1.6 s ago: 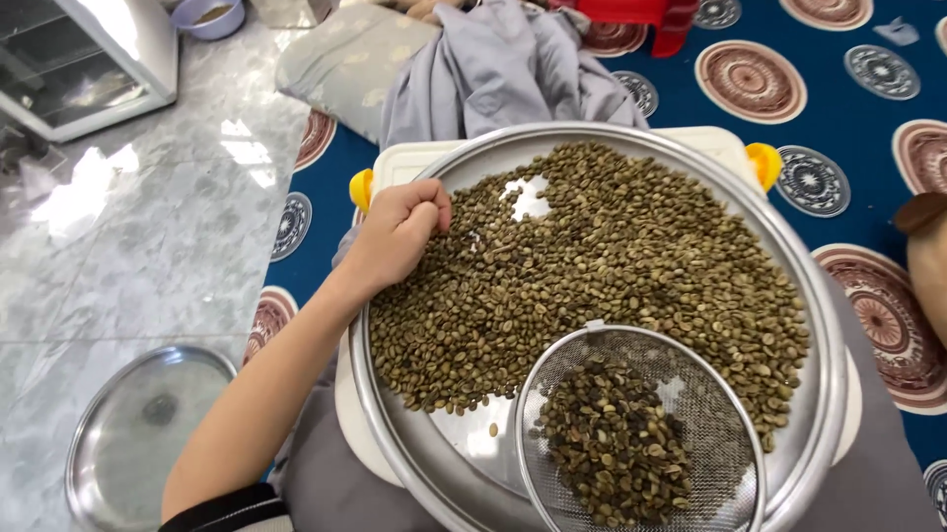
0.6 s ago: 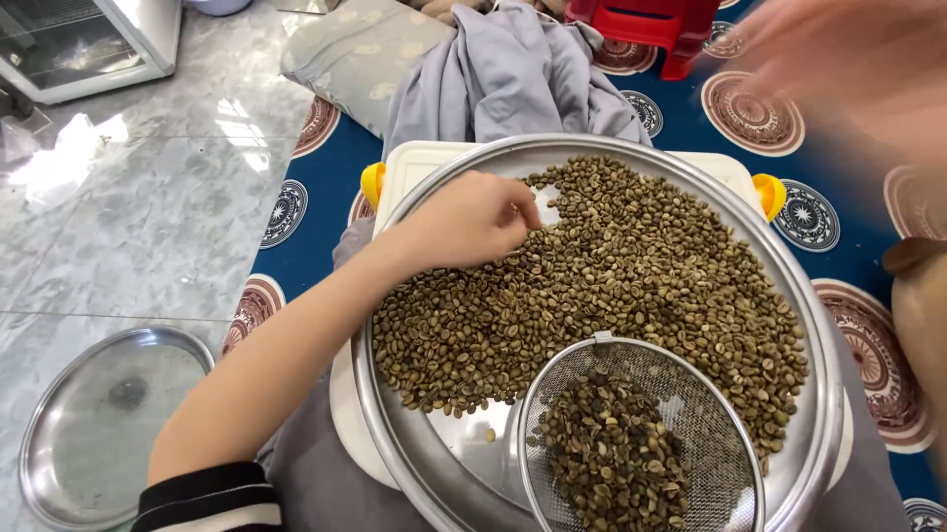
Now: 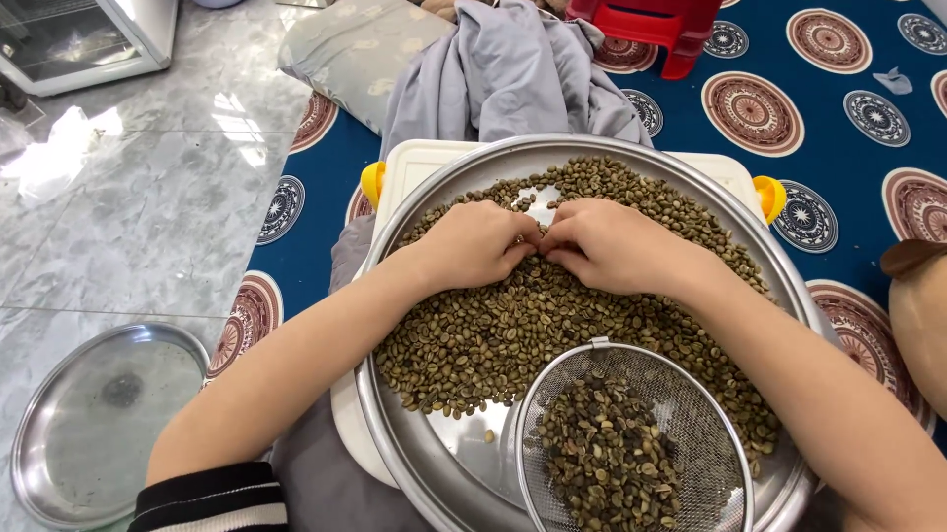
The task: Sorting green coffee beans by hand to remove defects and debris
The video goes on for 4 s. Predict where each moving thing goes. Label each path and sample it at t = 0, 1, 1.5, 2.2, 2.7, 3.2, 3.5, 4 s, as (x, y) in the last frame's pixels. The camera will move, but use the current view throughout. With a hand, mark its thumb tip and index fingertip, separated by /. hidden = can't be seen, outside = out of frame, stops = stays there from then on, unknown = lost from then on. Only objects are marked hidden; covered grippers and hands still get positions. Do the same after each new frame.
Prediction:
left hand: (521, 246)/(524, 245) (529, 253)/(528, 248) (508, 193)/(514, 201) (513, 251)/(524, 254) (525, 267)/(530, 264) (504, 204)/(512, 220) (517, 245)/(525, 249) (510, 258)/(512, 253)
right hand: (556, 260)/(561, 258) (570, 244)/(561, 244) (576, 226)/(560, 232) (552, 268)/(556, 263) (563, 260)/(561, 259) (555, 260)/(553, 260) (581, 209)/(565, 215) (546, 254)/(541, 250)

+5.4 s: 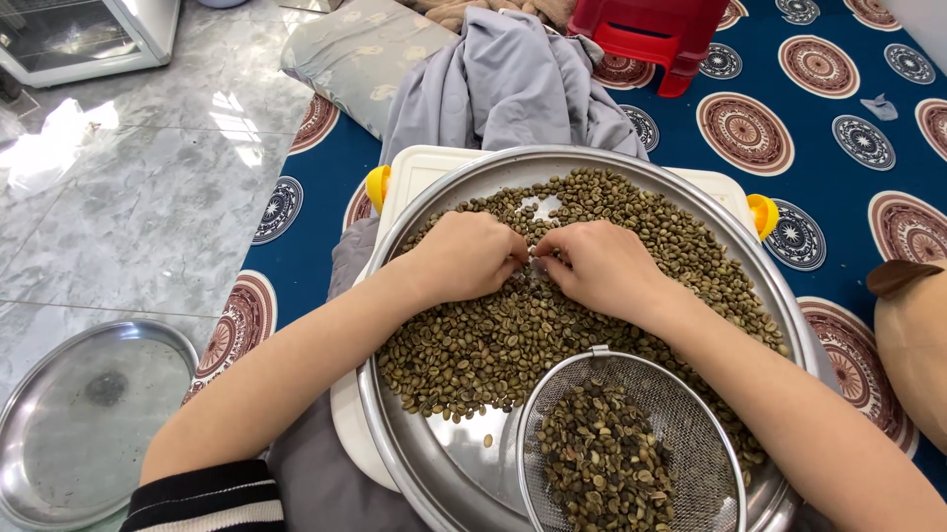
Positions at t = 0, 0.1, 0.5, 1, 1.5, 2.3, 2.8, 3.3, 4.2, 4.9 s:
left hand: (506, 260)/(510, 260) (499, 251)/(503, 254) (505, 263)/(506, 260) (512, 262)/(507, 258) (482, 190)/(483, 191) (492, 260)/(490, 261) (511, 216)/(513, 229) (505, 233)/(517, 244) (508, 245)/(506, 238) (471, 163)/(465, 179)
right hand: (553, 261)/(546, 257) (549, 262)/(540, 257) (543, 265)/(535, 261) (536, 260)/(537, 260) (556, 236)/(536, 257) (532, 259)/(540, 258) (560, 213)/(552, 216) (552, 232)/(536, 232) (543, 249)/(548, 247) (558, 213)/(537, 217)

